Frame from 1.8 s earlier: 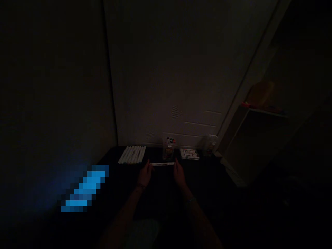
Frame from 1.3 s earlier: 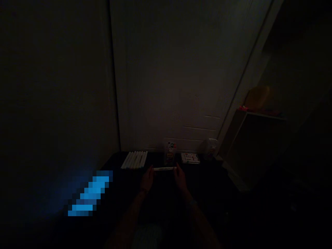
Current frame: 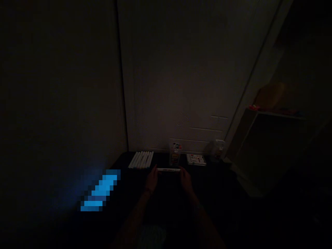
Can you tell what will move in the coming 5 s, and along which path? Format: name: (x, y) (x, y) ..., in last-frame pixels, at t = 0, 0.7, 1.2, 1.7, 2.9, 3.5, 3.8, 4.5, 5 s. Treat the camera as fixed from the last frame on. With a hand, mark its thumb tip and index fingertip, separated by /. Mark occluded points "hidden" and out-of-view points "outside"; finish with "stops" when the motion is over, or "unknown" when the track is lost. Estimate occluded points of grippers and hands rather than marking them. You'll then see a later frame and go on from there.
left hand: (158, 169)/(158, 165) (159, 169)/(158, 164) (158, 169)/(158, 165) (162, 170)/(163, 171) (159, 170)/(160, 170) (160, 169)/(162, 169) (160, 168)/(162, 169) (161, 169)/(162, 171) (162, 170)/(162, 172)

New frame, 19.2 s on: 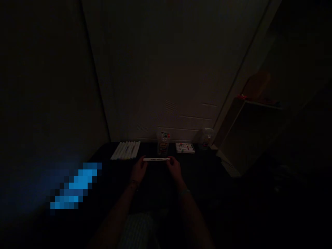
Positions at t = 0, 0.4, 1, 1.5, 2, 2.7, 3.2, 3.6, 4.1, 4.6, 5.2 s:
left hand: (148, 162)/(147, 155) (149, 161)/(147, 155) (147, 160)/(147, 156) (147, 161)/(149, 162) stops

